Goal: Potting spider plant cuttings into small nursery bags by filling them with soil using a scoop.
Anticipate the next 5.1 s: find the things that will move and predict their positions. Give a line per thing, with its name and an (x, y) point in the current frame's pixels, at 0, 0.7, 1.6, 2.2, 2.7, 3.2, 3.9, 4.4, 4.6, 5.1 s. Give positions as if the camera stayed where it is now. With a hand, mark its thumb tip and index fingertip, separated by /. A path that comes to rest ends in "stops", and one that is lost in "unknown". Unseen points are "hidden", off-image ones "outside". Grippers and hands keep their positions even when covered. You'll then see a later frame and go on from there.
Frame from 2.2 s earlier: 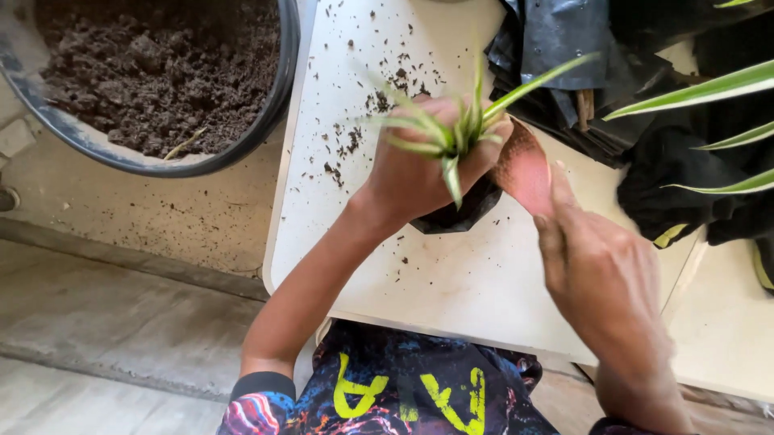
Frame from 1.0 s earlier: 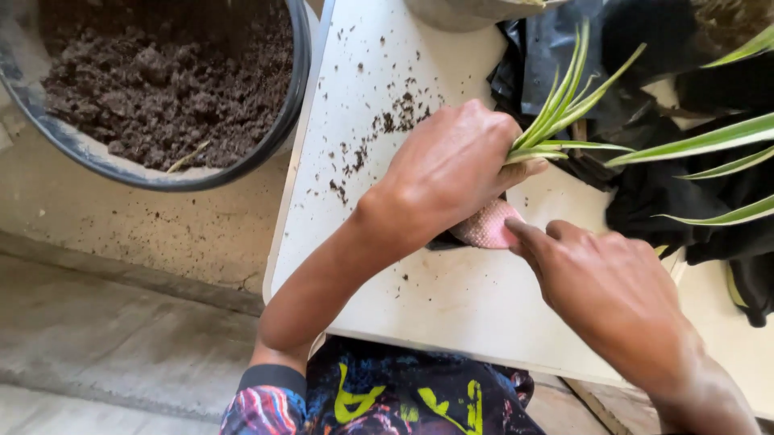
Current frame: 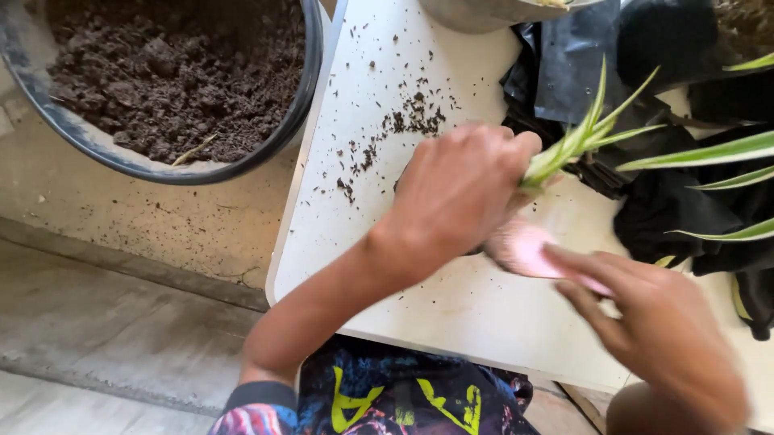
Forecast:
pink plastic scoop: (526, 250) (463, 178) (485, 172) (512, 189) (502, 195) (494, 193) (486, 188) (487, 176) (484, 191) (505, 202)
spider plant cutting: (542, 167) (499, 236) (476, 233) (451, 248) (435, 234) (434, 230) (422, 229) (423, 229) (429, 230) (423, 226)
left hand: (548, 194)/(523, 174) (590, 252)/(540, 263) (555, 260)/(507, 270) (509, 216)/(484, 221) (499, 202)/(478, 210) (500, 207)/(478, 214) (497, 208)/(472, 216) (495, 208)/(475, 213) (497, 209)/(475, 214) (494, 202)/(467, 216)
right hand: (559, 288)/(543, 253) (521, 179)/(501, 175) (572, 209)/(509, 167) (535, 243)/(543, 189) (513, 256)/(538, 201) (509, 247)/(522, 192) (530, 245)/(499, 189) (523, 234)/(510, 172) (502, 244)/(500, 189) (521, 248)/(510, 224)

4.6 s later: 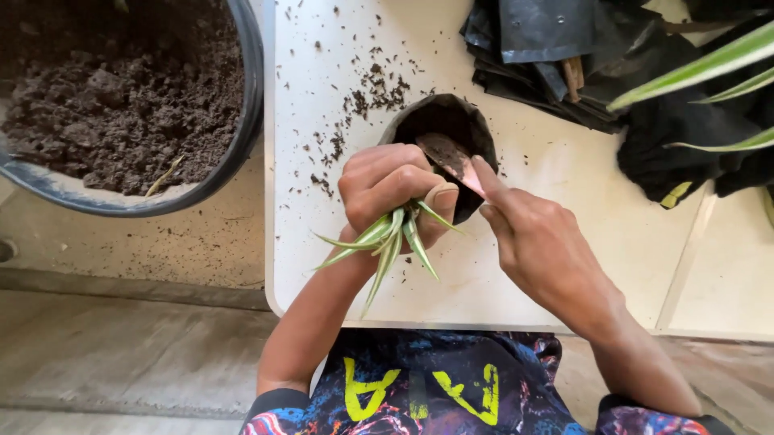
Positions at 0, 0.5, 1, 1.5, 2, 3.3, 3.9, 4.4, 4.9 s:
pink plastic scoop: (456, 163) (480, 170) (496, 225) (432, 222) (487, 198) (109, 58) (145, 56) (92, 73) (9, 39)
spider plant cutting: (402, 217) (395, 214) (479, 115) (478, 124) (456, 113) (405, 162) stops
left hand: (448, 189)/(435, 196) (446, 182)/(428, 199) (558, 101)/(496, 127) (566, 117)/(514, 131) (547, 102)/(520, 108) outside outside outside outside
right hand: (485, 215)/(473, 157) (505, 216)/(491, 192) (529, 272)/(523, 210) (469, 241)/(427, 209) (541, 247)/(504, 218) (184, 31)/(141, 42) (155, 39)/(161, 41) (113, 62)/(83, 62) (82, 21)/(2, 18)

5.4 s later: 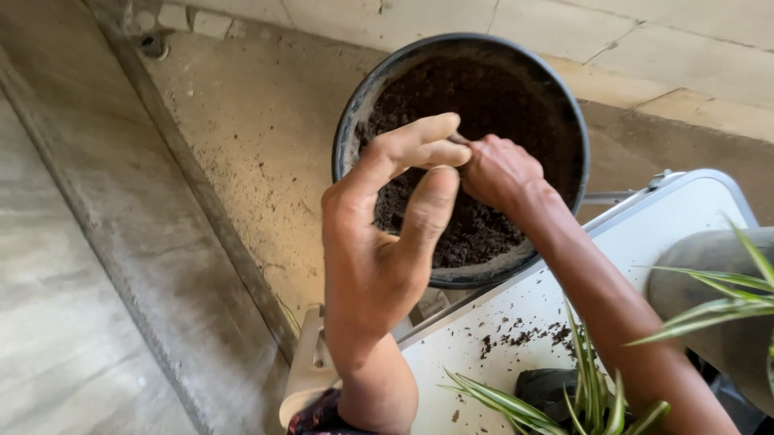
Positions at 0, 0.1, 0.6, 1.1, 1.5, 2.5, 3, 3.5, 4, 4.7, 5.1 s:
pink plastic scoop: (460, 141) (449, 155) (457, 192) (482, 173) (525, 195) outside outside outside outside outside outside
spider plant cutting: (580, 413) (580, 413) (580, 413) (580, 413) (580, 413) (580, 413) (580, 413) outside outside outside outside
left hand: (443, 175)/(453, 140) (446, 174)/(449, 128) (493, 181)/(481, 127) (510, 206)/(494, 141) (505, 252)/(487, 167) (490, 370)/(532, 328) outside/(614, 426) outside outside outside outside
right hand: (466, 166)/(458, 158) (477, 176)/(471, 178) (467, 190)/(470, 205) (509, 184)/(490, 155) (549, 216)/(540, 174) outside outside outside outside outside outside

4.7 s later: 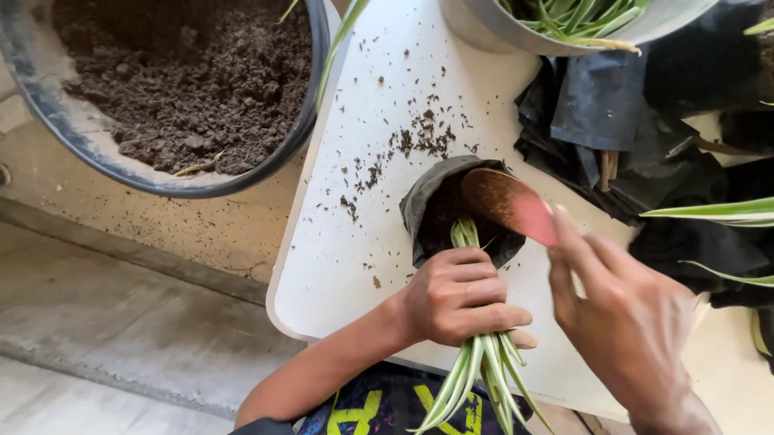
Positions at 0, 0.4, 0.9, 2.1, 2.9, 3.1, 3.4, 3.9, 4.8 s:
pink plastic scoop: (514, 207) (499, 224) (483, 202) (510, 204) (501, 225) (499, 220) (490, 197) (514, 206) (525, 203)
spider plant cutting: (479, 308) (463, 322) (462, 319) (447, 287) (442, 301) (446, 302) (449, 305) (443, 303) (451, 300)
left hand: (535, 347)/(525, 312) (509, 372)/(509, 333) (505, 366)/(507, 332) (481, 303)/(495, 289) (479, 320)/(491, 299) (481, 319)/(491, 301) (488, 324)/(495, 303) (477, 318)/(487, 301) (490, 315)/(497, 299)
right hand: (559, 247)/(554, 207) (556, 275)/(539, 218) (557, 257)/(513, 206) (538, 254)/(546, 206) (575, 282)/(552, 240) (553, 270)/(542, 235) (549, 250)/(536, 229) (541, 256)/(549, 192) (590, 259)/(560, 203)

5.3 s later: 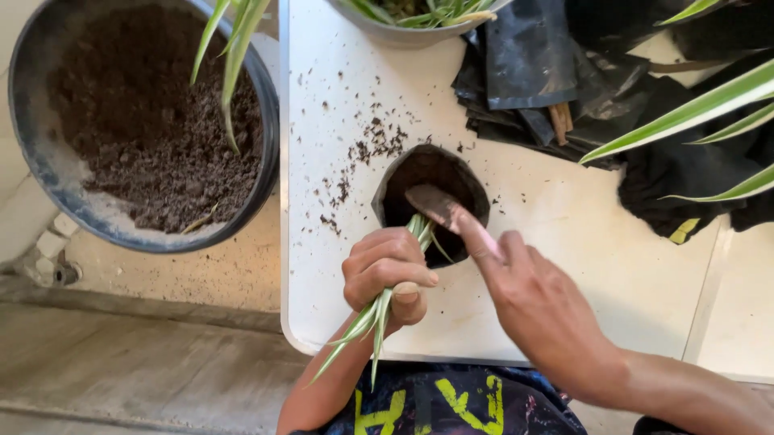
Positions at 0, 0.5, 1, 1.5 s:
pink plastic scoop: (440, 209) (446, 194) (472, 171) hidden
spider plant cutting: (387, 290) (391, 289) (389, 248) (504, 177)
left hand: (410, 289)/(433, 272) (410, 293)/(432, 276) (439, 232)/(458, 229) (556, 200)/(497, 203)
right hand: (524, 273)/(465, 209) (514, 274)/(456, 206) (504, 225)/(510, 166) (524, 241)/(528, 224)

